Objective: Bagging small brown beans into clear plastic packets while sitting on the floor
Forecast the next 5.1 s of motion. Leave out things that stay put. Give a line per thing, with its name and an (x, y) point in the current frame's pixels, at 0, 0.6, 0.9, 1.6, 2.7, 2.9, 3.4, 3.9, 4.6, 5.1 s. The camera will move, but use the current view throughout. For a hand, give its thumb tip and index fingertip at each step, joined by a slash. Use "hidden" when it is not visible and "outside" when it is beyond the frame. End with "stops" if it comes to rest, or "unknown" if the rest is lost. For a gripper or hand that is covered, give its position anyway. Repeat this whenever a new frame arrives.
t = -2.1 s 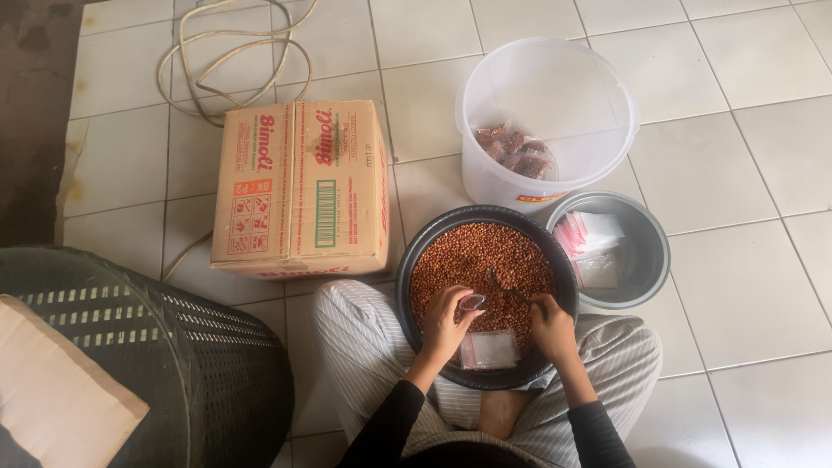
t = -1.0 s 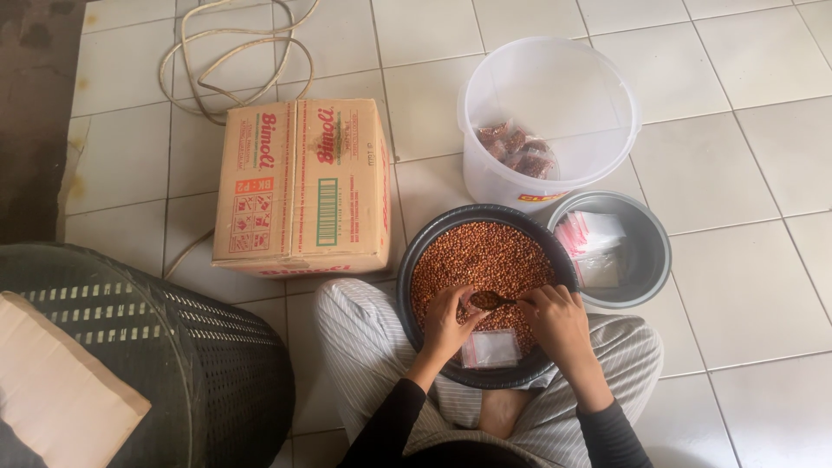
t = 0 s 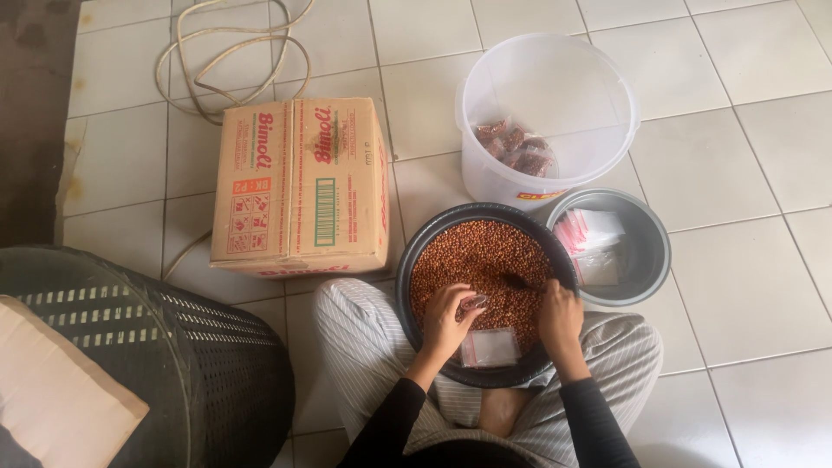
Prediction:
small dark spoon: (525, 285) (509, 296) (504, 292) (503, 297) (515, 268) (505, 297) (512, 295) (507, 290) (503, 294) (494, 296)
right hand: (555, 300)/(548, 292) (525, 305)/(522, 301) (526, 307)/(521, 301) (530, 300)/(526, 298) (531, 281)/(536, 270) (510, 300)/(513, 297) (522, 297)/(521, 294) (521, 298)/(518, 294) (526, 297)/(526, 296) (514, 307)/(509, 306)

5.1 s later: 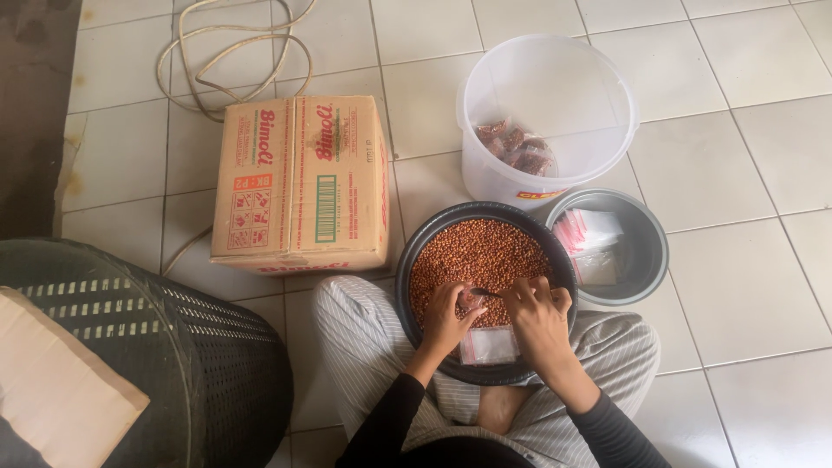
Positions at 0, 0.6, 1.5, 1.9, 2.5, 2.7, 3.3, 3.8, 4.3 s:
small dark spoon: (493, 294) (522, 272) (515, 287) (516, 281) (505, 289) (504, 292) (507, 276) (513, 298) (514, 286)
right hand: (513, 305)/(508, 304) (552, 296)/(546, 283) (531, 296)/(528, 291) (539, 290)/(536, 285) (532, 292)/(527, 288) (529, 292)/(524, 289) (547, 285)/(533, 276) (520, 301)/(518, 300) (532, 296)/(529, 293)

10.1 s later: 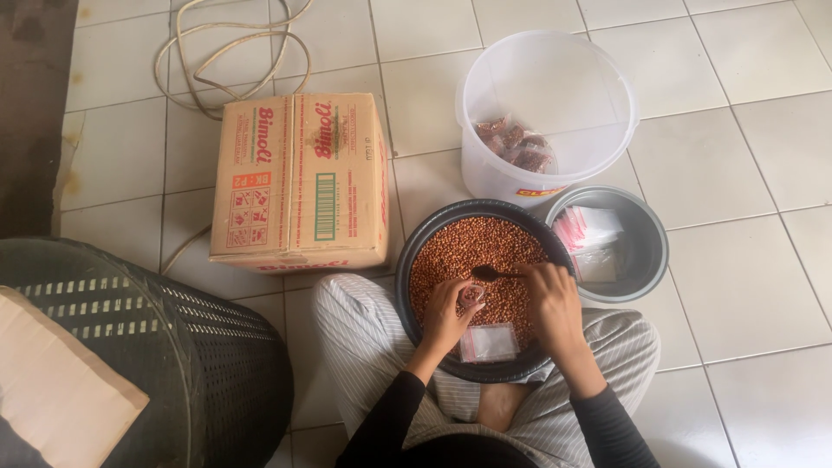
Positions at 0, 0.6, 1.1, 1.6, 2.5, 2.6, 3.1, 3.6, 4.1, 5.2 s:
small dark spoon: (501, 274) (514, 293) (509, 276) (506, 277) (501, 292) (502, 292) (506, 291) (513, 295) (497, 297) hidden
left hand: (482, 306)/(471, 282) (482, 306)/(472, 282) (481, 306)/(470, 282) (481, 305)/(470, 282) (482, 307)/(471, 282) (483, 307)/(471, 282) (483, 307)/(470, 282) (478, 303)/(472, 288) (467, 299)/(465, 275) (474, 295)/(473, 292)
right hand: (532, 279)/(521, 271) (525, 294)/(522, 292) (536, 287)/(534, 283) (534, 290)/(531, 286) (535, 289)/(528, 289) (535, 291)/(527, 289) (535, 288)/(529, 287) (544, 301)/(527, 297) (513, 301)/(501, 296) (488, 298)/(489, 293)

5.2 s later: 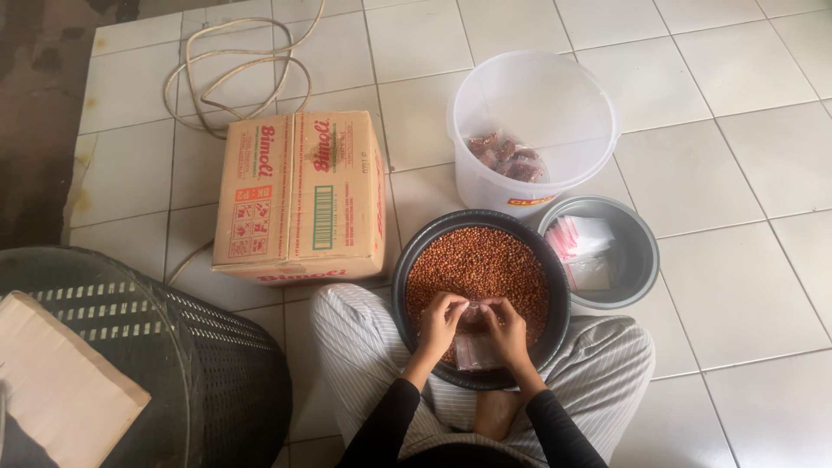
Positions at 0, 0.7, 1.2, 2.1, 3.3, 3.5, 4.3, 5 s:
clear plastic packet of beans: (472, 319) (470, 318) (472, 321) (470, 318) (532, 163) (544, 122) hidden hidden
left hand: (467, 303)/(467, 300) (465, 304)/(462, 304) (470, 307)/(466, 308) (461, 300)/(461, 300) (526, 187)/(523, 162) (540, 138)/(540, 107) (509, 252)/(512, 226) (467, 330)/(473, 307)
right hand: (481, 305)/(483, 301) (478, 307)/(481, 306) (477, 309)/(480, 311) (460, 321)/(472, 308) (539, 187)/(547, 169) (552, 141)/(562, 118) (518, 251)/(517, 230) (491, 320)/(489, 316)

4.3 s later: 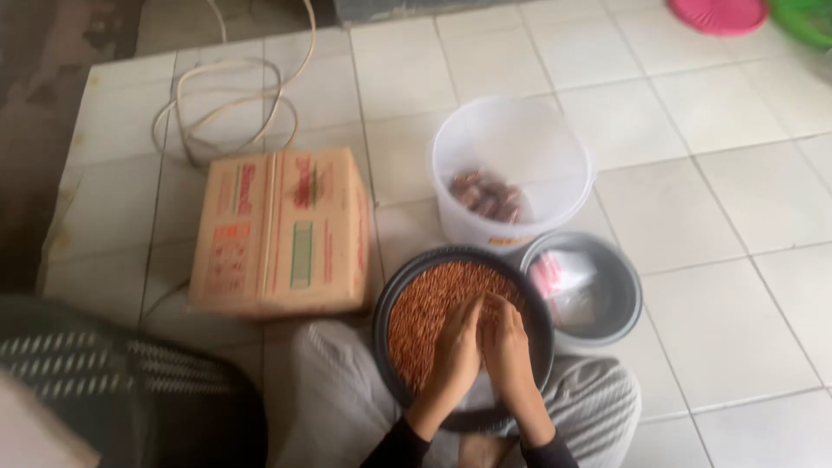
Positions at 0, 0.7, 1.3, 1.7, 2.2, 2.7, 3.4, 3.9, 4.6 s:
empty clear plastic packet: hidden (459, 411) (455, 409) (454, 405) (460, 421) (453, 420) (462, 413) (442, 411) (446, 421)
left hand: (479, 322)/(481, 294) (442, 403)/(448, 377) (454, 384)/(453, 381) (450, 380)/(450, 374) (455, 393)/(458, 391) (451, 383)/(449, 382) (453, 381)/(457, 390) (444, 372)/(464, 393) (454, 377)/(473, 403)
right hand: (489, 320)/(487, 297) (469, 390)/(467, 385) (460, 382)/(461, 367) (461, 380)/(463, 374) (459, 385)/(455, 393) (453, 388)/(451, 387) (472, 378)/(470, 385) (464, 388)/(463, 374) (459, 389)/(458, 375)

